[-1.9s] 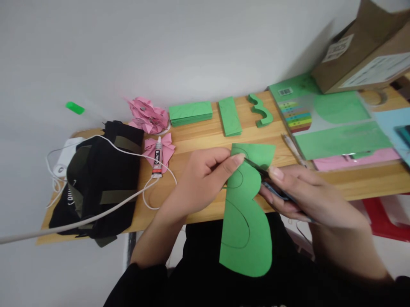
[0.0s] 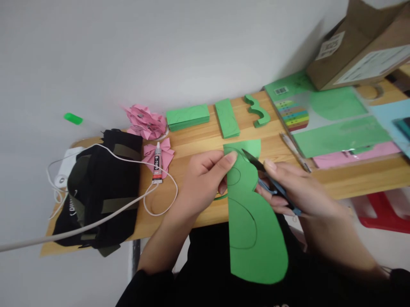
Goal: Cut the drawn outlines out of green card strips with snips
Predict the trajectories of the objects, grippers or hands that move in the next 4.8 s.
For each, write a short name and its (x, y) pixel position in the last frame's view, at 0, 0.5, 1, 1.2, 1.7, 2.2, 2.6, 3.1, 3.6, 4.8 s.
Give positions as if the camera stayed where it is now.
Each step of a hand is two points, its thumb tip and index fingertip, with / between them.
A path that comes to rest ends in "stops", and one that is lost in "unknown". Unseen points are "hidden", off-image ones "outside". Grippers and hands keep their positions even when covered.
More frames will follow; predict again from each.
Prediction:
green card with drawn outlines: (247, 200) (248, 198) (249, 197) (248, 198) (246, 200) (249, 197) (261, 200) (264, 201) (257, 202) (255, 202)
black and blue snips: (271, 182) (270, 182) (269, 182) (268, 181) (269, 184) (271, 183) (280, 182) (284, 184) (285, 184) (277, 179)
left hand: (240, 151)/(224, 180) (240, 154)/(225, 183) (242, 154)/(224, 187) (242, 155)/(223, 186) (241, 156)/(220, 185) (242, 157)/(229, 183) (249, 165)/(237, 195) (254, 166)/(233, 196) (252, 165)/(228, 194) (250, 162)/(231, 190)
right hand: (260, 159)/(262, 195) (257, 161)/(262, 196) (259, 160)/(281, 199) (259, 161)/(283, 199) (259, 163)/(277, 198) (262, 160)/(282, 199) (270, 163)/(284, 200) (277, 164)/(289, 204) (278, 166)/(290, 203) (269, 159)/(289, 200)

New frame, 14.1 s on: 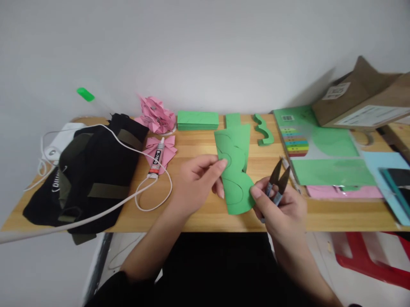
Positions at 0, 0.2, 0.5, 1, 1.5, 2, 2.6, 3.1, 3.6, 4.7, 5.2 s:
green card with drawn outlines: (235, 170) (236, 167) (240, 181) (250, 226) (257, 241) (278, 214) (284, 214) (281, 217) (266, 199) stops
black and blue snips: (274, 192) (272, 187) (299, 170) (344, 193) (377, 220) (406, 195) (385, 206) (379, 213) (361, 202) (292, 242) (285, 235)
left hand: (229, 158)/(221, 179) (231, 170)/(226, 190) (234, 180)/(217, 198) (231, 217)/(204, 235) (226, 224)/(211, 240) (241, 234)/(230, 219) (260, 219)/(262, 211) (256, 209)/(252, 208) (242, 183)/(230, 178) (229, 175)/(225, 175) (230, 176)/(226, 175)
right hand: (250, 187)/(255, 195) (250, 183)/(252, 191) (282, 163)/(272, 169) (292, 203)/(310, 206) (304, 217)/(328, 232) (328, 185)/(345, 184) (319, 199)/(370, 209) (319, 202)/(368, 213) (311, 188)/(325, 190) (295, 231)/(305, 271) (284, 220)/(301, 269)

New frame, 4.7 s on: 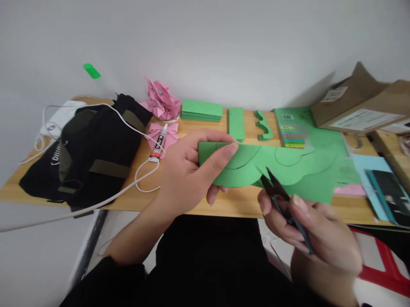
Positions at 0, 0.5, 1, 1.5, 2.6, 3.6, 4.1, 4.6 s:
black and blue snips: (286, 209) (281, 205) (279, 205) (278, 204) (278, 207) (276, 205) stops
right hand: (291, 195)/(295, 235) (282, 189)/(292, 234) (279, 188)/(293, 237) (278, 187)/(279, 227) (280, 191)/(281, 230) (275, 190)/(276, 225) (275, 187)/(270, 219) (273, 189)/(285, 227)

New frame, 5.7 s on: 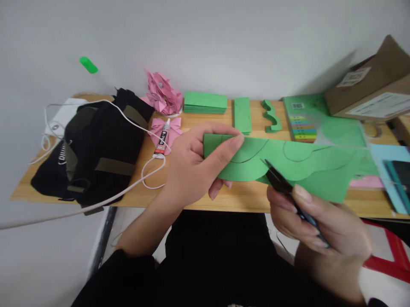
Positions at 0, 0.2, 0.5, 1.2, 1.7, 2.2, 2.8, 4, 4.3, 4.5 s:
green card with drawn outlines: (277, 163) (276, 163) (275, 161) (276, 161) (277, 163) (274, 162) (271, 158) (255, 118) (261, 116) (264, 118)
black and blue snips: (293, 202) (292, 202) (292, 201) (296, 202) (291, 199) (290, 197) (285, 193) (286, 150) (272, 147) (281, 143)
left hand: (245, 136)/(238, 140) (245, 136)/(236, 139) (240, 138)/(233, 140) (236, 138)/(232, 142) (237, 140)/(236, 143) (236, 141)/(233, 142) (237, 136)/(233, 142) (222, 118)/(219, 126) (225, 122)/(221, 127) (230, 132)/(227, 135)
right hand: (292, 185)/(293, 219) (291, 185)/(297, 224) (289, 182)/(286, 215) (294, 182)/(280, 215) (291, 182)/(282, 219) (288, 180)/(284, 219) (283, 175)/(292, 217) (268, 144)/(260, 151) (246, 139)/(251, 144) (252, 142)/(258, 150)

